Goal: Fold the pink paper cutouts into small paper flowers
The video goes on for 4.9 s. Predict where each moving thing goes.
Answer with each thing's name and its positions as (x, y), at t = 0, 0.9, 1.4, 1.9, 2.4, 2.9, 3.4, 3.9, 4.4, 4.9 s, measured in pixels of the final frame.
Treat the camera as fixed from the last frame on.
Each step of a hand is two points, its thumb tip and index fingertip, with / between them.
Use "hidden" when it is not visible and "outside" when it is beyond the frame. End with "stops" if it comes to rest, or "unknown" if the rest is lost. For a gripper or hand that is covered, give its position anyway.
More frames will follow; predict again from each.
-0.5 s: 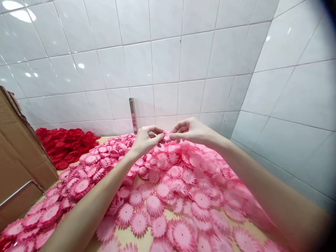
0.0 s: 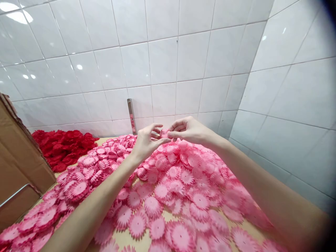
small stack of pink paper cutouts: (165, 134) (166, 136) (167, 138) (161, 129) (169, 199) (163, 190) (152, 188) (154, 189) (151, 190) (151, 190)
left hand: (172, 140)/(165, 129) (172, 142)/(169, 139) (171, 146)/(171, 134) (168, 137)/(166, 125) (172, 206)/(174, 191) (163, 205)/(160, 180) (151, 198)/(154, 178) (152, 200)/(152, 182) (154, 201)/(152, 179) (152, 202)/(152, 182)
right hand: (167, 137)/(168, 137) (169, 140)/(167, 133) (170, 139)/(168, 132) (170, 135)/(170, 133) (179, 140)/(173, 143) (182, 194)/(184, 203) (155, 190)/(157, 196) (162, 186)/(165, 192) (161, 169)/(176, 177) (154, 196)/(158, 202)

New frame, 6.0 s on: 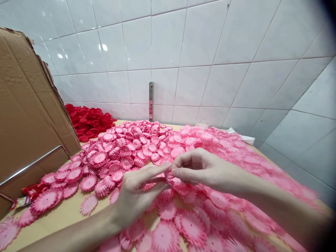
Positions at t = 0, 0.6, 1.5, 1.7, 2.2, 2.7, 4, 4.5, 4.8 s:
small stack of pink paper cutouts: (170, 175) (169, 171) (167, 170) (167, 171) (156, 164) (163, 170) (167, 170) (163, 171) (164, 168)
left hand: (168, 186)/(174, 167) (167, 180)/(165, 164) (164, 171)/(164, 178) (160, 168)/(159, 180) (152, 159)/(149, 168) (159, 167)/(154, 175) (163, 173)/(158, 181) (165, 175)/(163, 187) (164, 174)/(165, 188)
right hand: (172, 178)/(177, 185) (178, 174)/(180, 180) (177, 176)/(184, 181) (182, 172)/(188, 180) (163, 189)/(174, 195) (162, 186)/(172, 181) (182, 170)/(193, 179) (173, 182)/(174, 188) (178, 173)/(177, 184)

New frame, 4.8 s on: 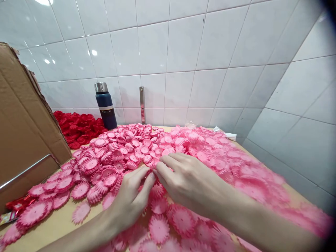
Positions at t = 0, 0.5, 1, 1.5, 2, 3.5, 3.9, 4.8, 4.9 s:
small stack of pink paper cutouts: (154, 169) (153, 170) (152, 169) (155, 171) (154, 167) (158, 177) (157, 176) stops
left hand: (154, 175)/(155, 187) (152, 169)/(151, 180) (153, 167)/(154, 176) (155, 167)/(161, 172) (156, 170)/(153, 169) (158, 179)/(162, 181) (157, 178)/(160, 182) (153, 177)/(156, 180) (154, 178)/(158, 180)
right hand: (166, 172)/(166, 183) (160, 162)/(164, 172) (154, 164)/(159, 168) (156, 158)/(163, 167) (161, 169)/(159, 175) (162, 177)/(159, 183) (162, 178)/(162, 189) (159, 181)/(161, 182) (158, 181)/(162, 184)

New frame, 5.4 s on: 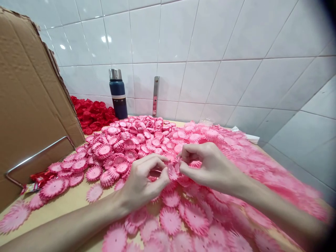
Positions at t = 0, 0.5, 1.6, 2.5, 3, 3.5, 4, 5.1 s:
small stack of pink paper cutouts: (173, 170) (173, 167) (170, 167) (170, 165) (169, 162) (170, 160) (171, 164) (173, 165)
left hand: (167, 170)/(169, 176) (169, 170)/(174, 173) (170, 161)/(168, 172) (168, 163)/(163, 176) (167, 159)/(168, 166) (169, 164)/(168, 163) (169, 167)/(174, 169) (169, 165)/(171, 171)
right hand: (184, 165)/(189, 171) (178, 163)/(187, 173) (176, 163)/(191, 168) (173, 153)/(187, 161) (175, 167)/(176, 167) (174, 164)/(175, 170) (175, 170)/(175, 176) (187, 158)/(189, 164)

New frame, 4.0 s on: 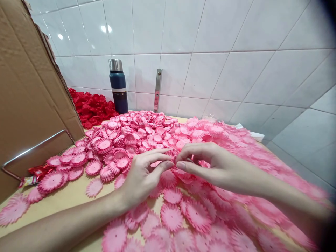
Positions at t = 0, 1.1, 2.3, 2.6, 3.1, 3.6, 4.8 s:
left hand: (172, 163)/(177, 165) (172, 161)/(174, 167) (177, 162)/(173, 149) (177, 163)/(174, 147) (179, 166)/(178, 153) (178, 167)/(178, 153) (178, 164)/(180, 171)
right hand: (179, 166)/(178, 173) (191, 154)/(193, 160) (178, 165)/(178, 171) (180, 164)/(180, 170) (181, 166)/(181, 170) (182, 162)/(183, 169) (180, 166)/(180, 176)

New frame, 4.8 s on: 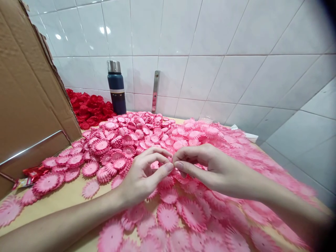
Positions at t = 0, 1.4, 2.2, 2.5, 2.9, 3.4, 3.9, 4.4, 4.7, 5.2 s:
small stack of pink paper cutouts: (173, 163) (170, 159) (171, 165) (170, 158) (167, 159) (175, 165) (171, 160) (173, 162) stops
single pink paper cutout: hidden hidden (191, 137) (215, 121) hidden hidden hidden hidden hidden hidden
left hand: (173, 164)/(175, 172) (168, 162)/(161, 155) (174, 168)/(173, 160) (173, 161)/(166, 149) (168, 162)/(163, 153) (180, 170)/(181, 170) (174, 161)/(177, 165) (177, 165)/(182, 158) (181, 173)/(183, 156) (177, 168)/(176, 156)
right hand: (175, 166)/(175, 176) (175, 161)/(179, 169) (201, 140)/(203, 153) (216, 123)/(219, 123) (190, 141)/(199, 138) (175, 160)/(185, 167) (193, 139)/(190, 129) (182, 161)/(175, 166) (184, 163)/(174, 166) (194, 140)/(188, 137)

